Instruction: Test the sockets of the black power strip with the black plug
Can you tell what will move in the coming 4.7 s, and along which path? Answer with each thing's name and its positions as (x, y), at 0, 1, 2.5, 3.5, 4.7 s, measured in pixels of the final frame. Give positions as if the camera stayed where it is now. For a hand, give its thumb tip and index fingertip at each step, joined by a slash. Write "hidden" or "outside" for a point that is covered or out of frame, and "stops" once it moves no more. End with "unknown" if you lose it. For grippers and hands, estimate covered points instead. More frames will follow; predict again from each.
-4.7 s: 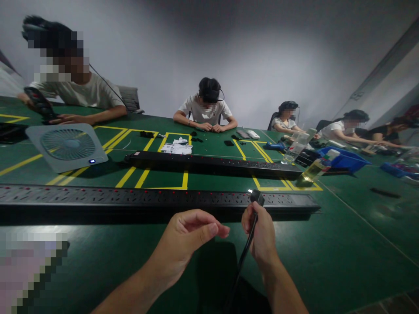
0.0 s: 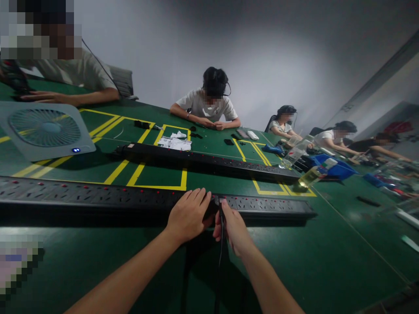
black plug with cable: (216, 202) (221, 202) (250, 201) (258, 204) (258, 202)
left hand: (211, 213)/(211, 193) (210, 214)/(215, 195) (221, 212)/(228, 196) (230, 216)/(228, 193) (224, 216)/(222, 192)
right hand: (223, 200)/(215, 221) (224, 204)/(214, 220) (248, 202)/(236, 217) (258, 205)/(251, 221) (260, 205)/(254, 224)

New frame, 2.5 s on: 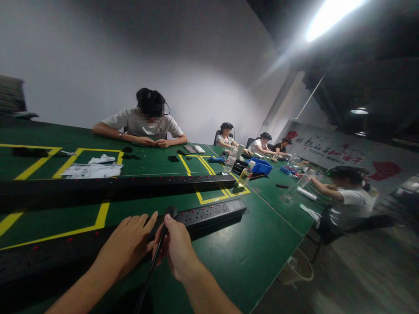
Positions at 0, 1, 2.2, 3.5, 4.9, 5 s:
black plug with cable: (171, 214) (179, 215) (178, 213) (178, 223) (144, 225) (143, 225)
left hand: (149, 236)/(158, 216) (157, 238)/(157, 213) (148, 240)/(148, 214) (118, 250)/(138, 220) (118, 250)/(141, 222) (118, 250)/(141, 223)
right hand: (169, 215)/(155, 237) (180, 215)/(172, 234) (180, 215)/(172, 236) (186, 220)/(189, 252) (154, 217)/(149, 236) (152, 217)/(147, 237)

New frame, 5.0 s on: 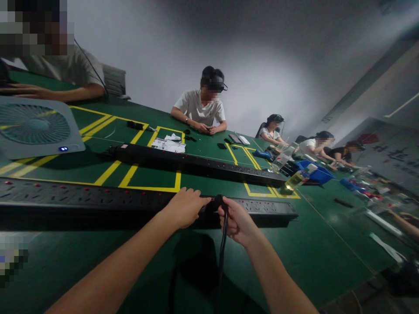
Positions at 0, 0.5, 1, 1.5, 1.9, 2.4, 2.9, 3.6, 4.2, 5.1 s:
black plug with cable: (218, 202) (215, 203) (216, 203) (218, 203) (219, 205) (219, 204) (221, 204) (223, 204) (280, 212) (276, 210)
left hand: (198, 215)/(212, 199) (197, 214)/(211, 199) (200, 215)/(214, 198) (201, 216)/(215, 197) (201, 215)/(215, 198) (205, 212)/(216, 198) (205, 212)/(216, 199) (206, 213)/(216, 200) (206, 214)/(216, 197) (224, 218)/(222, 196)
right hand: (224, 198)/(222, 213) (221, 200)/(219, 218) (222, 203)/(217, 220) (223, 203)/(217, 221) (224, 208)/(217, 218) (225, 208)/(217, 217) (227, 207)/(218, 216) (227, 205)/(220, 214) (288, 229)/(286, 245) (284, 223)/(285, 239)

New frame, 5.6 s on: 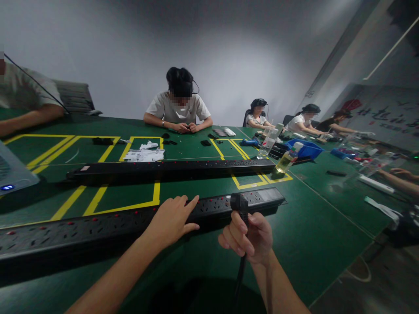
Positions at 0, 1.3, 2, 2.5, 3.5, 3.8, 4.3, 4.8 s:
black plug with cable: (239, 203) (229, 202) (222, 204) (240, 211) (233, 210) (229, 208) (206, 207) (196, 207)
left hand: (200, 223)/(199, 196) (181, 229)/(192, 200) (178, 226)/(193, 198) (177, 227)/(192, 199) (177, 226)/(192, 199) (177, 227)/(193, 199) (177, 226)/(193, 200) (176, 226)/(191, 202)
right hand: (249, 216)/(248, 232) (234, 212)/(236, 222) (231, 211)/(228, 222) (249, 219)/(254, 239) (242, 218)/(246, 237) (235, 205)/(237, 230) (215, 202)/(203, 220) (204, 203)/(194, 216)

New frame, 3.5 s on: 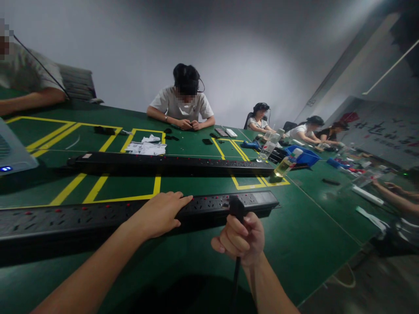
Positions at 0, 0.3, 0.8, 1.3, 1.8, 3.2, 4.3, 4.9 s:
black plug with cable: (236, 208) (232, 205) (208, 204) (198, 202) (192, 204) (197, 204) (193, 203) (192, 204)
left hand: (178, 220)/(194, 195) (178, 221)/(194, 195) (178, 220)/(195, 196) (177, 220)/(193, 198) (178, 214)/(191, 199) (178, 217)/(194, 192) (195, 194)/(188, 201) (195, 195)/(189, 199)
right hand: (245, 215)/(247, 233) (237, 203)/(239, 227) (217, 199)/(205, 215) (205, 199)/(196, 211) (199, 198)/(191, 217) (202, 206)/(196, 220) stops

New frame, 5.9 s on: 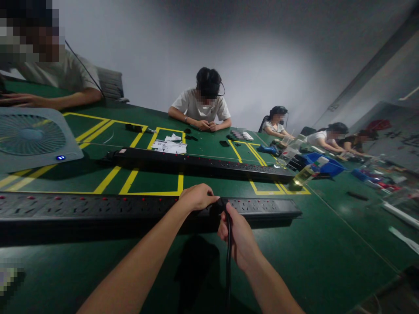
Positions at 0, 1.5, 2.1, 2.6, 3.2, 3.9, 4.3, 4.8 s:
black plug with cable: (221, 205) (282, 230) (262, 221) (240, 209) (232, 204) (229, 205) (228, 205) (225, 205)
left hand: (220, 197)/(213, 199) (234, 222)/(226, 201) (225, 220)/(227, 196) (222, 219)/(225, 198) (223, 218)/(225, 197) (219, 215)/(226, 187) stops
right hand: (229, 202)/(221, 216) (286, 235)/(273, 249) (269, 227)/(260, 243) (246, 209)/(242, 223) (238, 205)/(233, 218) (237, 205)/(231, 217) (235, 200)/(230, 215) (228, 201)/(228, 195)

